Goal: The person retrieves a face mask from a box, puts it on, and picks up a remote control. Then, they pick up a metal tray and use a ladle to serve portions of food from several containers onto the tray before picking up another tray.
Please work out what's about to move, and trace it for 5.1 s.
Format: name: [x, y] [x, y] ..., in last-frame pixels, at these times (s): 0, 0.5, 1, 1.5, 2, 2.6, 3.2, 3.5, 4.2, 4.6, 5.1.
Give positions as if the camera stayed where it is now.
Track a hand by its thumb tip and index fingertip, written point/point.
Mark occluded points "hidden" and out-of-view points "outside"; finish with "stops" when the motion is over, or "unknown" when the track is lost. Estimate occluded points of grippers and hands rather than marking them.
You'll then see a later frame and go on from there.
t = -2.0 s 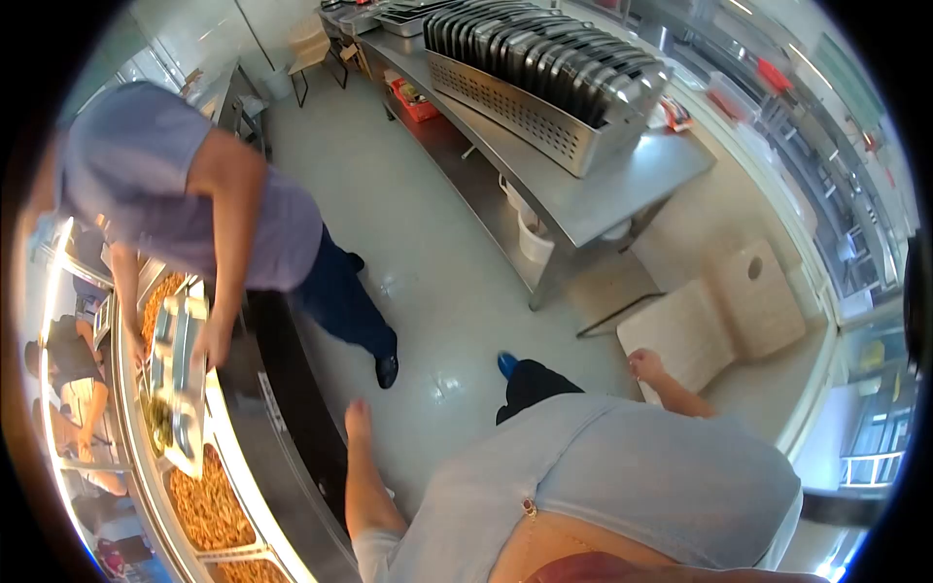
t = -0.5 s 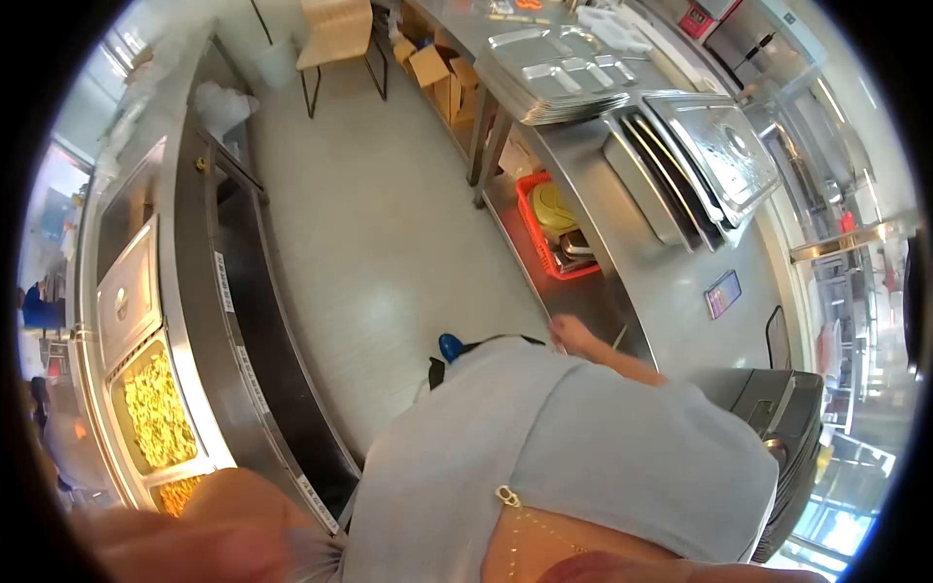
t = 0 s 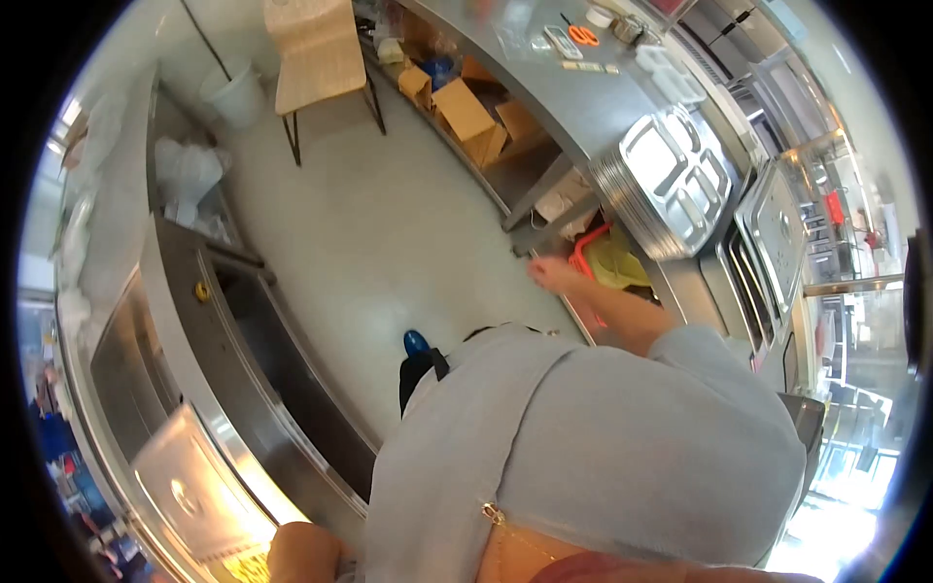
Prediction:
blue plastic bundle: [436, 70] [436, 70] [436, 70] [421, 65] [459, 67] [442, 75] [438, 79] [426, 71] [433, 80] [436, 73] [436, 73]
plastic pack of blue face masks: hidden hidden hidden hidden [405, 64] [405, 64] hidden hidden [455, 64] [450, 62] [368, 46]
left hand: [375, 579]/[356, 565] [288, 242]/[283, 240] [282, 150]/[287, 152] [366, 60]/[374, 54] [392, 72]/[392, 71] [391, 75]/[392, 72] [391, 77]/[394, 73] [391, 76]/[395, 73] [397, 77]/[400, 73] [398, 75]/[403, 71] [354, 33]/[357, 34]
right hand: [532, 273]/[534, 273] [495, 190]/[495, 194] [414, 91]/[412, 92] [414, 69]/[415, 58] [461, 60]/[464, 49] [430, 90]/[429, 91] [442, 57]/[442, 59] [436, 58]/[437, 61] [446, 70]/[451, 74] [458, 61]/[468, 63] [379, 55]/[388, 58]

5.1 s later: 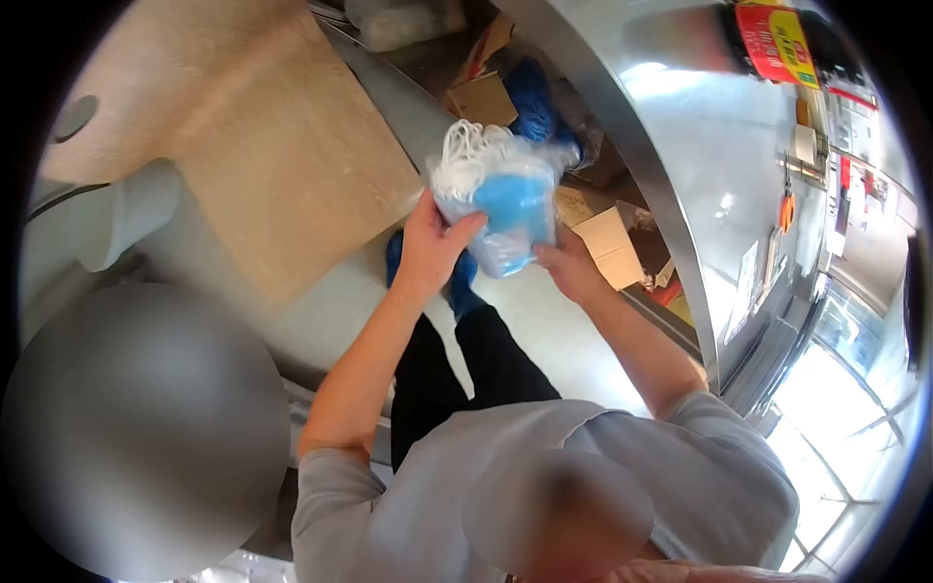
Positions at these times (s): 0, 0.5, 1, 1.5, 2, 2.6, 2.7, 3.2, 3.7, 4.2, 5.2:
plastic pack of blue face masks: [499, 201] [809, 344] [762, 186] [755, 169] [746, 182] [655, 147] [477, 164] [503, 69] hidden hidden hidden
blue face mask: hidden hidden hidden hidden hidden [722, 301] [635, 325] [566, 346] [671, 394] [780, 452] [780, 436]
left hand: [483, 218]/[464, 177] [789, 368]/[861, 349] [771, 229]/[782, 206] [772, 187]/[765, 179] [724, 195]/[790, 163] [690, 196]/[715, 127] [535, 221]/[518, 156] [532, 33]/[524, 44] [699, 356]/[715, 348] [802, 418]/[790, 408] [796, 435]/[783, 405]
right hand: [539, 244]/[536, 214] [883, 374]/[897, 341] [783, 291]/[789, 284] [772, 240]/[773, 237] [787, 262]/[787, 258] [730, 348]/[715, 334] [666, 361]/[646, 351] [584, 380]/[568, 373] [662, 417]/[650, 405] [780, 471]/[793, 462] [773, 451]/[774, 437]

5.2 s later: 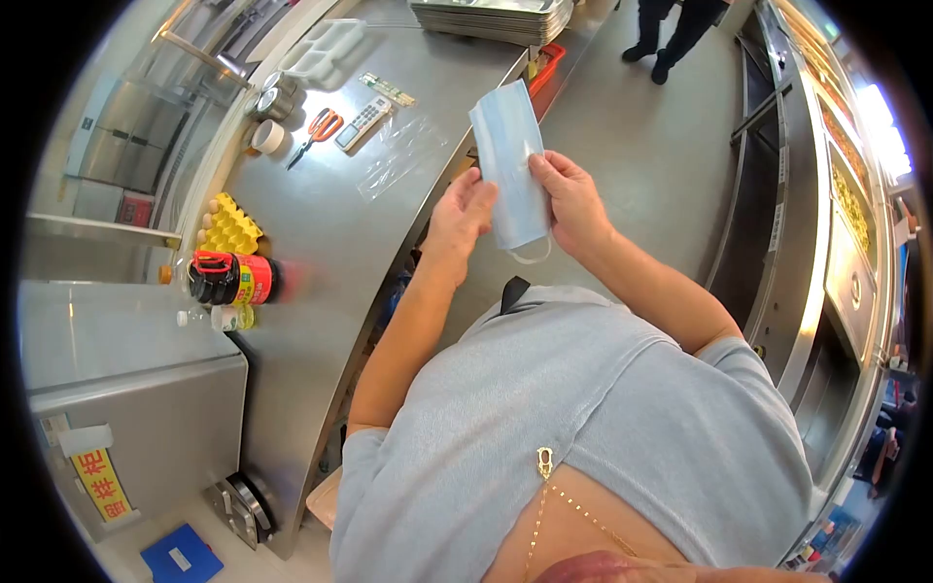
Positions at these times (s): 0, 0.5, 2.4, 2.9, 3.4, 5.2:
blue face mask: [512, 165] [526, 218] hidden hidden hidden hidden
white remote control: [363, 124] [363, 124] [363, 124] [351, 133] [349, 136] [436, 147]
left hand: [484, 181]/[483, 174] [492, 207]/[489, 198] unknown
right hand: [535, 158]/[522, 160] [563, 201]/[566, 186] unknown

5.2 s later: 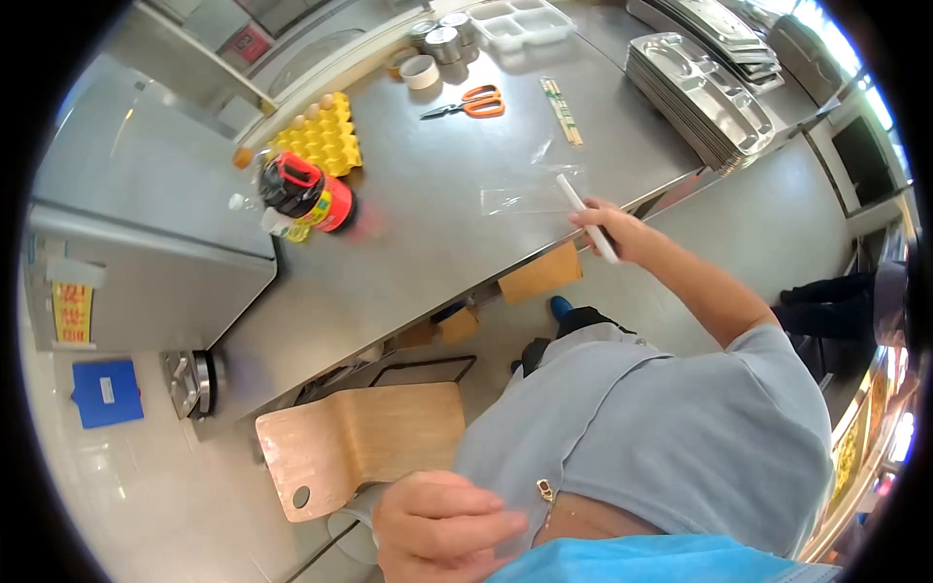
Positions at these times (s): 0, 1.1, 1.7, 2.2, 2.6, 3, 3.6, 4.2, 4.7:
white remote control: [586, 217] [526, 107] [526, 107] [526, 107] [526, 107] [526, 107] [526, 107] hidden hidden
clear plastic wrapper: [528, 192] [520, 149] hidden hidden hidden hidden hidden hidden hidden
stack of steel compartment trays: [700, 95] [700, 95] [709, 106] [689, 111] [738, 145] [796, 184] [835, 146] [813, 115] [803, 94]
left hand: [511, 546]/[508, 539] [502, 156]/[514, 150] [646, 34]/[629, 28] [656, 45]/[652, 55] [699, 79]/[698, 91] [773, 130]/[761, 137] [820, 103]/[817, 110] [781, 73]/[778, 71] [764, 65]/[765, 61]
right hand: [572, 213]/[573, 217] [720, 268]/[718, 249] [775, 145]/[772, 153] [752, 137]/[759, 160] [792, 181]/[786, 178] [837, 226]/[831, 218] [860, 197]/[858, 197] [844, 149]/[840, 149] [829, 128]/[826, 132]

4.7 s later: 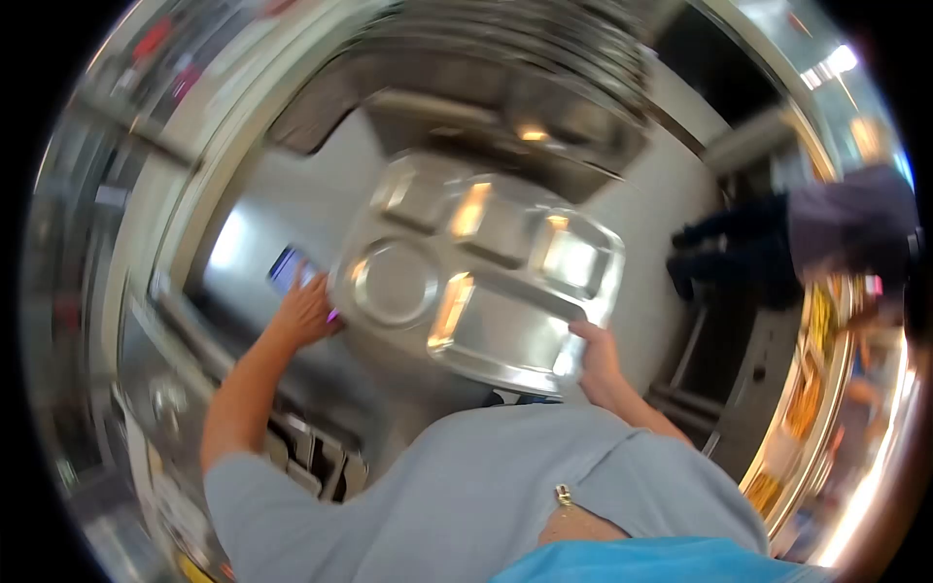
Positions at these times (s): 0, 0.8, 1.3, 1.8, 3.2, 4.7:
stack of steel compartment trays: [478, 277] [527, 251] stops
right hand: [575, 330]/[572, 323] [759, 229]/[753, 228] [739, 97]/[734, 97] [744, 55]/[742, 56] outside outside

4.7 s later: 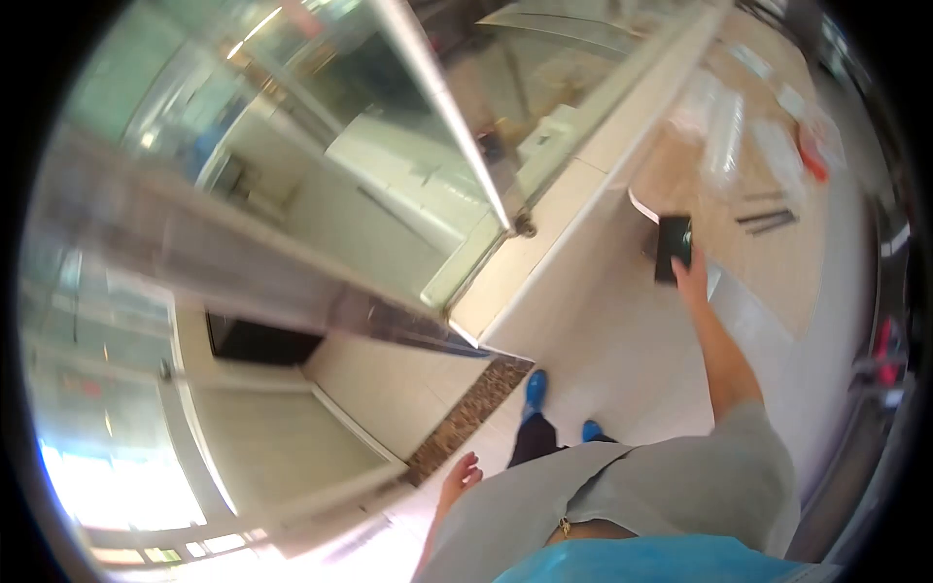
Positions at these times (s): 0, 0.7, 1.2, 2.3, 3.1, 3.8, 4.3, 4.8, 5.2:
black smartphone with blue lock screen: [674, 248] [368, 415] [260, 308] [288, 120] [492, 39] [555, 31] hidden hidden hidden
left hand: [476, 471]/[471, 456] [384, 484]/[376, 470] [272, 378]/[272, 371] [270, 166]/[273, 162] [365, 59]/[370, 56] [428, 15]/[433, 15] outside outside outside
right hand: [676, 259]/[696, 240] [379, 415]/[373, 393] [267, 312]/[264, 291] [290, 125]/[296, 116] [488, 39]/[497, 42] [548, 30]/[557, 34] [531, 40]/[533, 45] [514, 12]/[514, 18] outside/[515, 2]

